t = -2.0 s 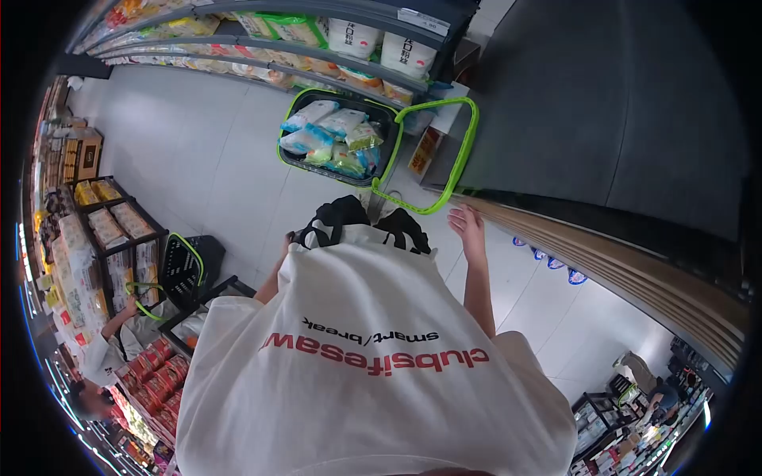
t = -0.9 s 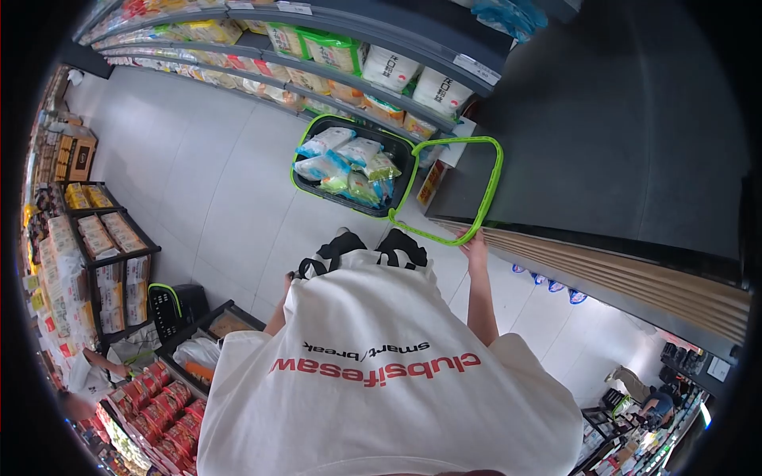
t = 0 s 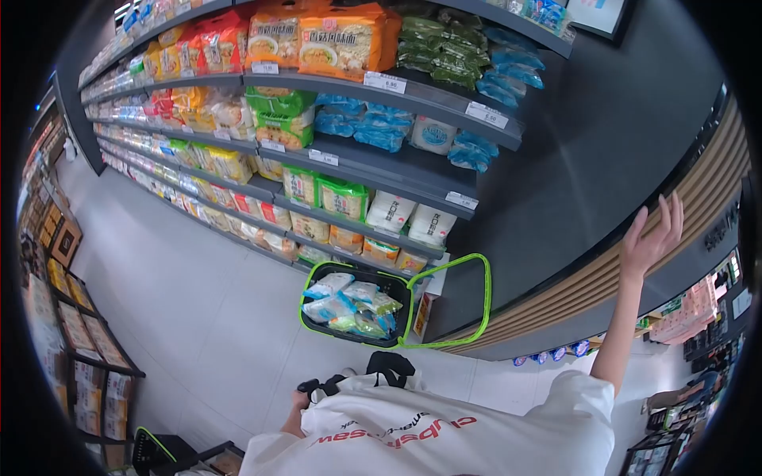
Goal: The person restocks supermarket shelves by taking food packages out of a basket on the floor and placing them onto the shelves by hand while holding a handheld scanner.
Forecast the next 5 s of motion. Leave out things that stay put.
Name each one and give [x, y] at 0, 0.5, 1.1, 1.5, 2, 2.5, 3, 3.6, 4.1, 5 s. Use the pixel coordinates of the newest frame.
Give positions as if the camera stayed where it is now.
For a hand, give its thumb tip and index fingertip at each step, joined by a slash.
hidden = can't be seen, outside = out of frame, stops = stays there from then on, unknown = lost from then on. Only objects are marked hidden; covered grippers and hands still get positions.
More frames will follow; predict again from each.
black handheld barcode scanner: [308, 387] [309, 395] [318, 391] [313, 393] [311, 390] [303, 386] [269, 361] [283, 389] [278, 375] [289, 326]
green and white vermicelli packet: [383, 305] [383, 305] [383, 305] [383, 305] [383, 305] [383, 305] [383, 305] [382, 299] [395, 308] [378, 261]
left hand: [314, 389]/[307, 390] [315, 389]/[310, 394] [320, 387]/[316, 391] [317, 390]/[314, 394] [314, 388]/[312, 393] [310, 392]/[307, 395] [280, 364]/[280, 371] [294, 390]/[295, 395] [289, 377]/[288, 381] [297, 337]/[293, 337]
right hand: [645, 207]/[661, 194] [651, 195]/[655, 171] [650, 195]/[649, 173] [649, 194]/[647, 174] [647, 195]/[644, 173] [427, 257]/[430, 256] [365, 305]/[368, 308] [360, 297]/[368, 294] [390, 307]/[388, 315] [402, 272]/[403, 271]

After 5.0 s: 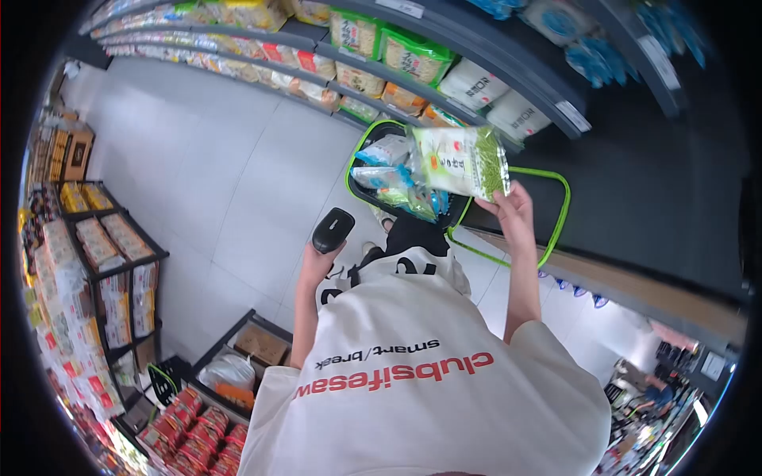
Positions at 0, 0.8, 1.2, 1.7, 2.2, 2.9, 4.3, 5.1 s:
black handheld barcode scanner: [332, 230] [377, 283] [401, 221] [413, 194] [403, 177] [404, 163] [319, 148] [339, 204]
green and white vermicelli packet: [461, 162] [454, 281] [495, 180] [549, 56] [547, 64] [590, 104] hidden hidden
left hand: [342, 245]/[336, 243] [389, 305]/[382, 292] [416, 245]/[406, 230] [433, 220]/[427, 203] [421, 200]/[412, 184] [426, 190]/[412, 170] [340, 172]/[330, 146] [359, 221]/[341, 200]
right hand: [494, 194]/[497, 195] [496, 269]/[497, 277] [565, 183]/[568, 188] [587, 109]/[586, 116] [586, 68]/[587, 79] [638, 126]/[621, 103] unknown

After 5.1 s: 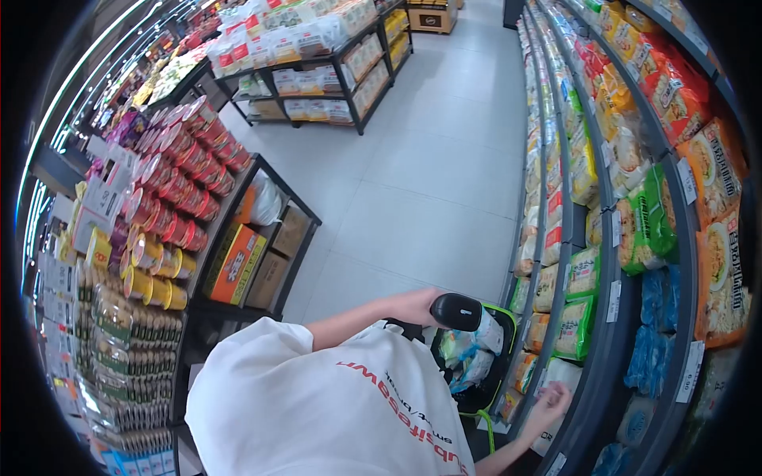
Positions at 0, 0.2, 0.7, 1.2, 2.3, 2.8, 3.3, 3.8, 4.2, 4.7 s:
black handheld barcode scanner: [456, 312] [439, 322] [410, 328] [336, 330] [309, 358] [300, 366] [314, 354] [311, 343] [344, 301] [355, 268]
green and white vermicelli packet: [452, 346] [452, 346] [452, 346] [452, 346] [452, 346] [452, 346] [451, 356] [454, 357] [456, 375] [450, 367]
left hand: [447, 329]/[459, 313] [431, 338]/[440, 323] [400, 342]/[404, 329] [331, 342]/[332, 332] [309, 370]/[306, 370] [299, 379]/[294, 373] [323, 366]/[316, 361] [315, 356]/[310, 351] [341, 312]/[340, 307] [348, 276]/[352, 272]
right hand: [552, 387]/[555, 383] [494, 392]/[498, 389] [452, 407]/[450, 407] [435, 414]/[434, 415] [453, 397]/[450, 403] [454, 374]/[451, 378] [439, 366]/[433, 377] [445, 372]/[445, 372] [449, 389]/[444, 388] [443, 425]/[441, 421]

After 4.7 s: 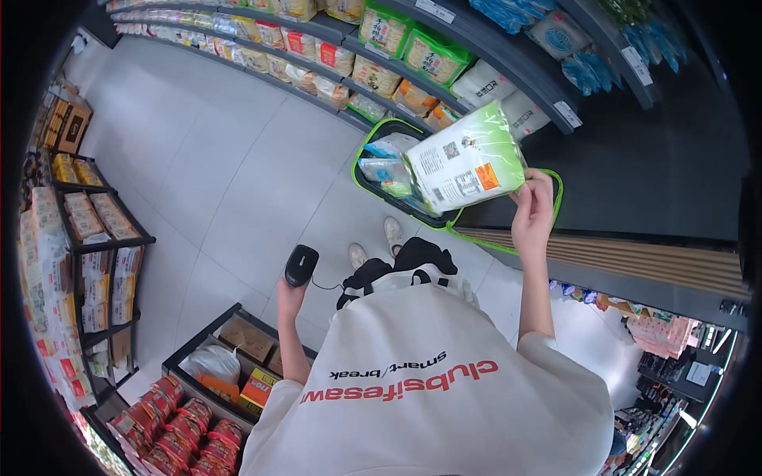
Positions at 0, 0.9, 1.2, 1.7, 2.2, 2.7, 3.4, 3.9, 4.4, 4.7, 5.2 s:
black handheld barcode scanner: [300, 265] [367, 250] [358, 241] [333, 174] [349, 152] [347, 163] [319, 248] [323, 281] [349, 265] [358, 273] [375, 279]
green and white vermicelli packet: [467, 159] [432, 185] [533, 143] [664, 19] outside outside outside stops
left hand: [308, 275]/[304, 270] [366, 272]/[364, 257] [364, 260]/[360, 246] [348, 190]/[340, 192] [363, 167]/[355, 170] [363, 177]/[355, 183] [334, 263]/[327, 263] [333, 291]/[327, 288] [361, 279]/[354, 274] [371, 282]/[361, 275] [390, 279]/[380, 279]
right hand: [523, 185]/[518, 187] [499, 203]/[491, 210] [605, 182]/[593, 184] [690, 65]/[682, 60] outside outside outside [475, 330]/[476, 330] [449, 225]/[445, 230] [418, 204]/[417, 212] [404, 198]/[403, 202]

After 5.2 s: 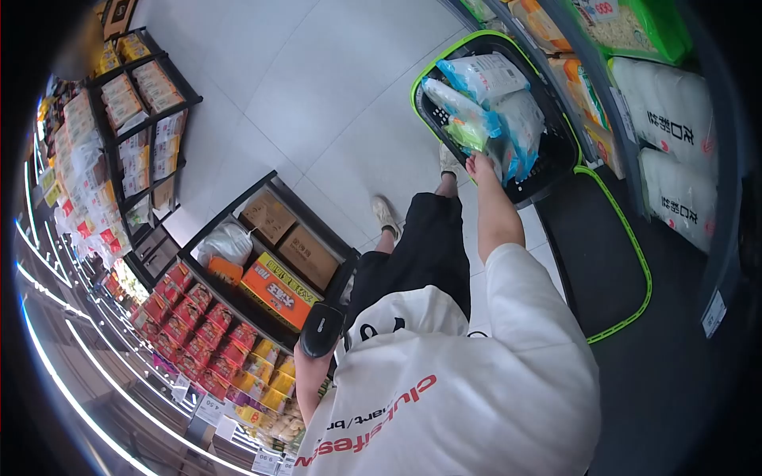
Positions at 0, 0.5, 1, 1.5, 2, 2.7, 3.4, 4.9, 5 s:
black handheld barcode scanner: [321, 330] [304, 321] [259, 297] [261, 355] [290, 381] [357, 401] [294, 337] [235, 190] [241, 195]
green and white vermicelli packet: [469, 137] [480, 157] [437, 271] [361, 403] [374, 428] hidden hidden hidden hidden
left hand: [336, 338]/[329, 328] [320, 335]/[312, 321] [264, 315]/[260, 299] [254, 358]/[256, 349] [277, 382]/[288, 377] [360, 410]/[363, 395] [305, 356]/[296, 338] [233, 222]/[238, 192] [239, 226]/[244, 198]
right hand: [473, 149]/[471, 153] [487, 174]/[482, 175] [501, 280]/[493, 283] [455, 439]/[454, 427] [463, 449]/[461, 441] unknown

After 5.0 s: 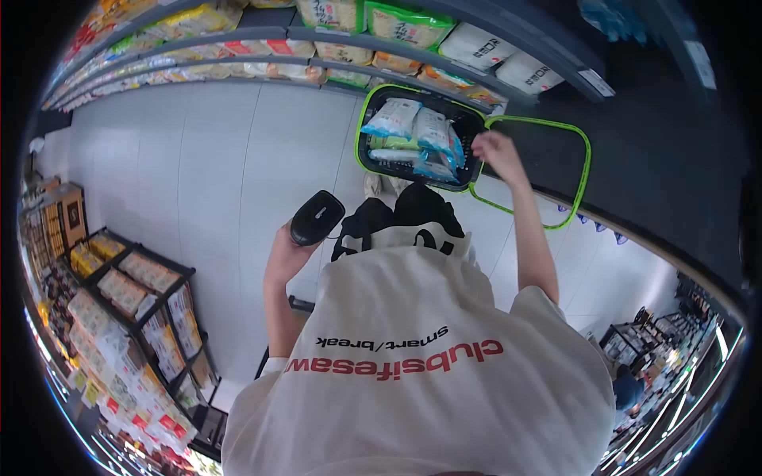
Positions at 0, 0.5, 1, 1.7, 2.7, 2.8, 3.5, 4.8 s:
black handheld barcode scanner: [317, 218] [344, 264] [350, 278] [293, 270] [375, 325] [396, 313] [522, 246] [479, 196]
blue and white vermicelli packet: [392, 119] [392, 119] [392, 117] [419, 176] [483, 312] [500, 298] [599, 236] hidden
left hand: [323, 236]/[318, 221] [356, 277]/[346, 266] [361, 283]/[353, 280] [296, 288]/[289, 270] [365, 338]/[369, 315] [384, 328]/[389, 305] [514, 268]/[520, 236] [470, 224]/[474, 202]
right hand: [479, 138]/[476, 142] [415, 151]/[414, 158] [398, 129]/[396, 132] [450, 178]/[443, 168] [559, 298]/[559, 300] [576, 276]/[574, 280] [641, 221]/[642, 205] unknown

